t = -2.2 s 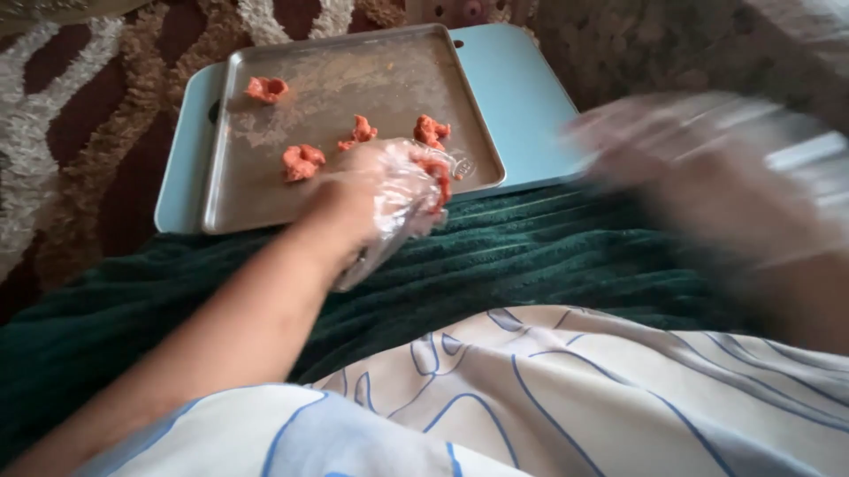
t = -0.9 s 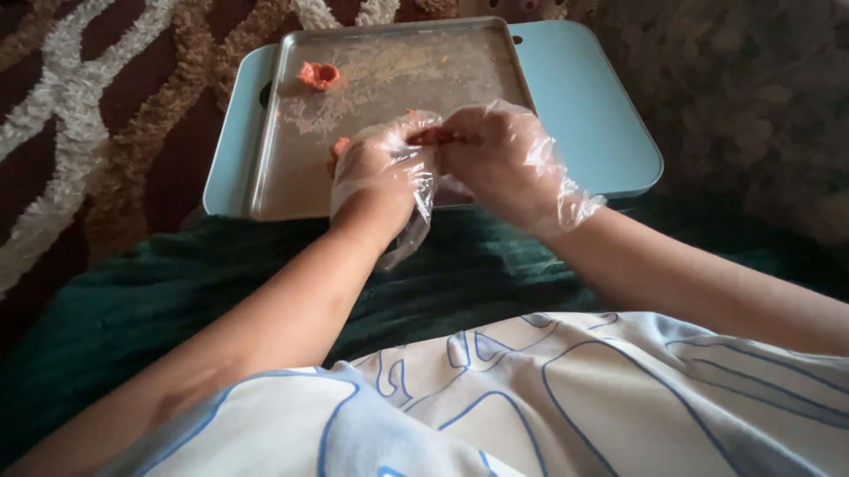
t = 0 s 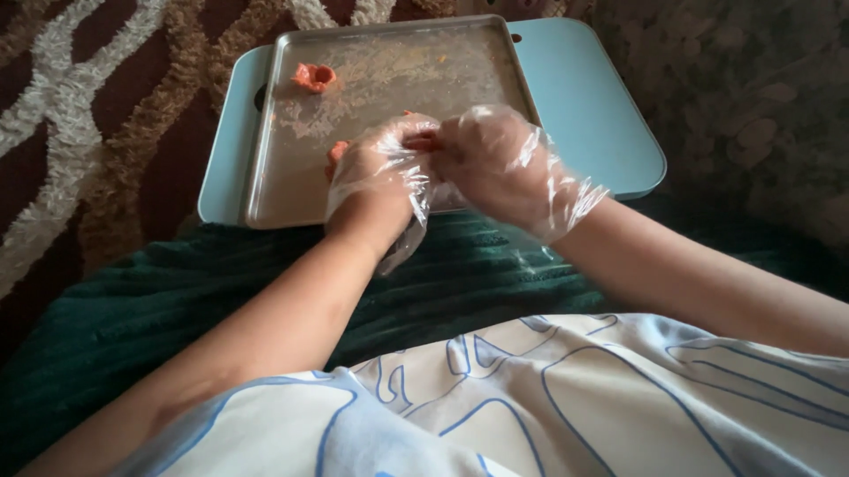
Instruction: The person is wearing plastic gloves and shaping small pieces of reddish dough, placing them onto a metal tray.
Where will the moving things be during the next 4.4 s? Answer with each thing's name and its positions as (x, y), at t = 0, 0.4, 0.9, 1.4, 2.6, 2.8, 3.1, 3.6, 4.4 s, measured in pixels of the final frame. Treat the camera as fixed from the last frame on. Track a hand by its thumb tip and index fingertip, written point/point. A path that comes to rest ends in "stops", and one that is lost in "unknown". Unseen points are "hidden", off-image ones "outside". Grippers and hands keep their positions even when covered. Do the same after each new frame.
reddish dough piece: (423, 142) (432, 140) (434, 148) (444, 145) (437, 139) (441, 139) (452, 148) (449, 159) (445, 162)
left hand: (441, 149)/(442, 140) (421, 150)/(432, 139) (440, 140)/(441, 143) (432, 146)/(428, 133) (437, 152)/(439, 143) (435, 151)/(437, 135) (453, 160)/(458, 136) (444, 167)/(454, 149) (445, 148)/(441, 136)
right hand: (427, 158)/(431, 166) (438, 153)/(434, 166) (452, 165)/(441, 166) (461, 133)/(451, 147) (448, 145)/(440, 153) (452, 148)/(444, 159) (451, 157)/(444, 163) (454, 154)/(445, 160) (446, 154)/(439, 154)

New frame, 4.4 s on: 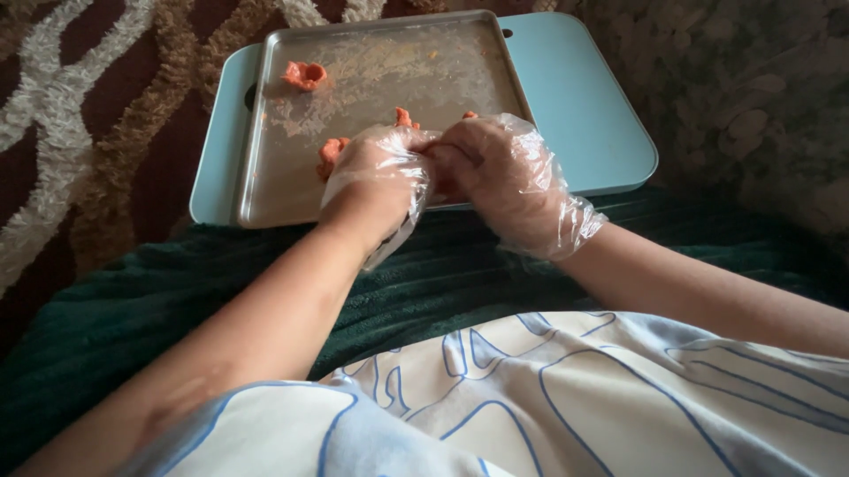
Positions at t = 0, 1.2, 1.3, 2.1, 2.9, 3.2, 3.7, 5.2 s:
left hand: (435, 145)/(431, 133) (445, 154)/(440, 149) (432, 144)/(432, 133) (412, 146)/(417, 128) (428, 130)/(429, 131) (443, 148)/(431, 139) (437, 163)/(439, 143) (434, 150)/(444, 132)
right hand: (435, 152)/(429, 151) (443, 154)/(440, 166) (446, 142)/(439, 155) (438, 145)/(429, 154) (435, 165)/(432, 167) (427, 162)/(414, 139) (426, 165)/(425, 153) (431, 168)/(422, 145)

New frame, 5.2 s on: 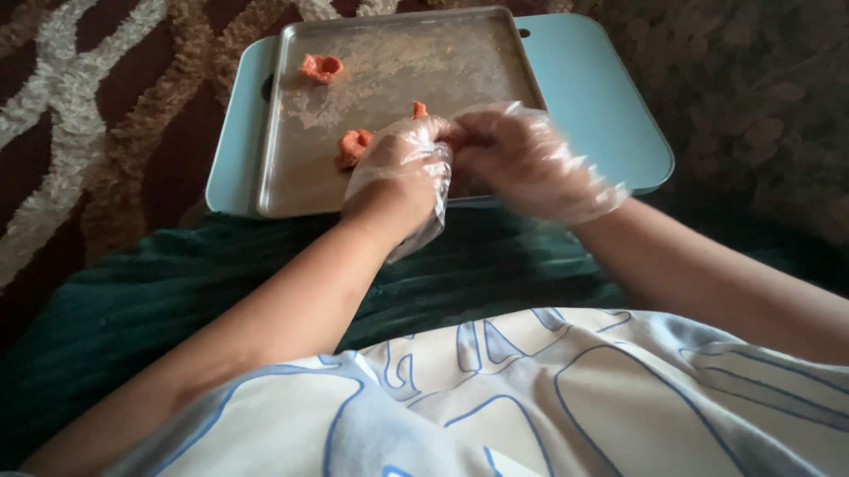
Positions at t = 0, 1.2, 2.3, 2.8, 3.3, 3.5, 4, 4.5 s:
reddish dough piece: hidden (448, 148) (447, 142) (449, 148) (452, 145) (430, 125) (419, 129) (439, 133)
left hand: (448, 147)/(459, 130) (441, 156)/(459, 127) (418, 121)/(435, 118) (431, 126)/(441, 111) (403, 139)/(428, 135) (433, 135)/(418, 109) (403, 134)/(395, 126) (416, 131)/(411, 118)
right hand: (445, 165)/(437, 142) (451, 158)/(438, 175) (467, 122)/(462, 134) (462, 137)/(445, 140) (460, 129)/(465, 128) (452, 141)/(447, 153) (423, 139)/(434, 137) (442, 126)/(444, 130)

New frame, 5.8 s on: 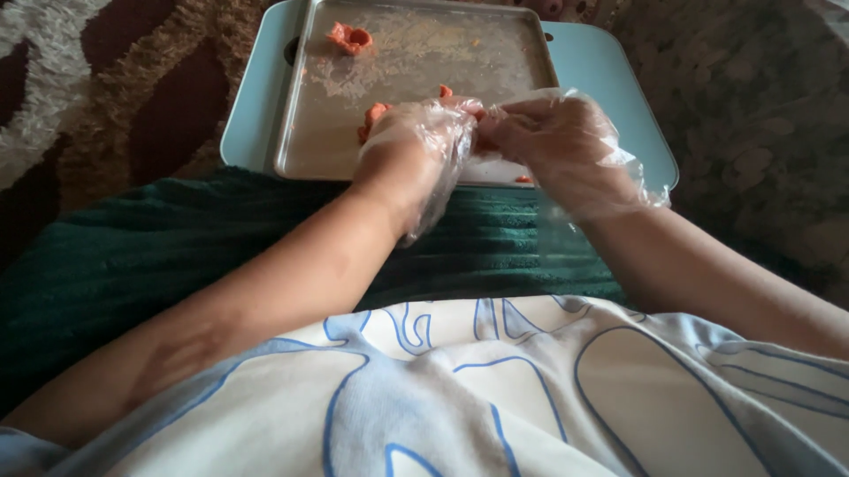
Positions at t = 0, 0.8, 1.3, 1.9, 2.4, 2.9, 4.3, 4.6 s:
reddish dough piece: (478, 126) (471, 111) (337, 56) (337, 68) stops
reddish dough piece: (375, 119) (375, 119) (375, 119) (375, 119) (375, 119) (375, 119) (415, 116) (412, 120)
reddish dough piece: (523, 124) (523, 124) (523, 124) (523, 124) (523, 124) (523, 124) (489, 128) (483, 135)
left hand: (450, 117)/(454, 97) (448, 115)/(457, 100) (330, 62)/(329, 43) (304, 100)/(286, 84) (266, 120)/(260, 81) (326, 61)/(350, 60) (395, 112)/(420, 94) (394, 112)/(405, 113)
right hand: (480, 117)/(479, 123) (489, 111)/(494, 93) (533, 126)/(518, 132) (533, 134)/(516, 138) (541, 133)/(527, 135) (567, 116)/(564, 115) (541, 67)/(527, 51) (570, 15)/outside

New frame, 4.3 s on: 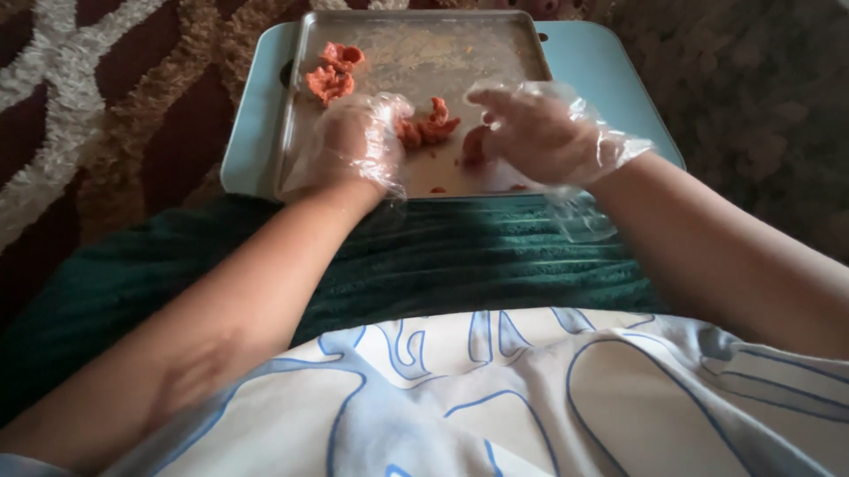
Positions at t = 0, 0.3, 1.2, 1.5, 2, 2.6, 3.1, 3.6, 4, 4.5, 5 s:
reddish dough piece: (475, 146) (466, 156) (462, 166) (457, 158) (482, 158) (512, 159) (506, 156) (500, 174) (501, 170) (494, 162) (487, 157)
left hand: (385, 131)/(410, 111) (384, 132)/(396, 131) (391, 141)/(387, 145) (392, 144)/(389, 147) (387, 137)/(387, 143) (390, 142)/(402, 140) (393, 146)/(388, 150) (397, 145)/(389, 150) (398, 148)/(391, 149) (387, 139)/(389, 145) (380, 142)/(411, 127)
right hand: (528, 77)/(511, 64) (549, 25)/outside (454, 171)/(452, 161) (433, 168)/(428, 160) (442, 190)/(434, 188) (487, 162)/(499, 158) (504, 150)/(509, 166) (498, 161)/(489, 171) (500, 174)/(491, 177) (499, 159)/(494, 167) (490, 153)/(488, 165)

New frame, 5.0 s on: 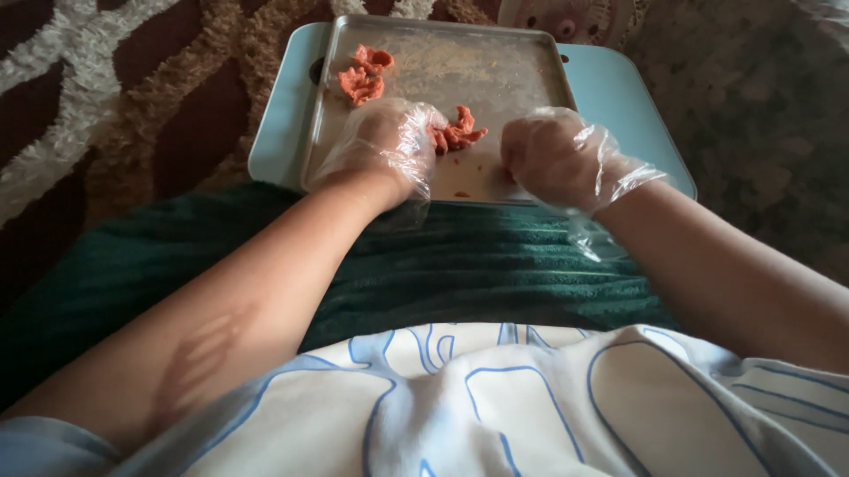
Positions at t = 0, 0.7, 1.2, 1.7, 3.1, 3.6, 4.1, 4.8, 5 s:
left hand: (414, 140)/(442, 129) (412, 138)/(438, 127) (413, 134)/(441, 127) (424, 142)/(435, 141) (415, 141)/(421, 141) (420, 139)/(432, 143) (414, 140)/(424, 141) stops
right hand: (511, 162)/(509, 173) (497, 162)/(498, 166) (518, 134)/(548, 122) (490, 150)/(501, 177) (507, 151)/(497, 134) (510, 159)/(509, 154) (497, 143)/(498, 138) (521, 170)/(502, 159) (521, 171)/(503, 165)

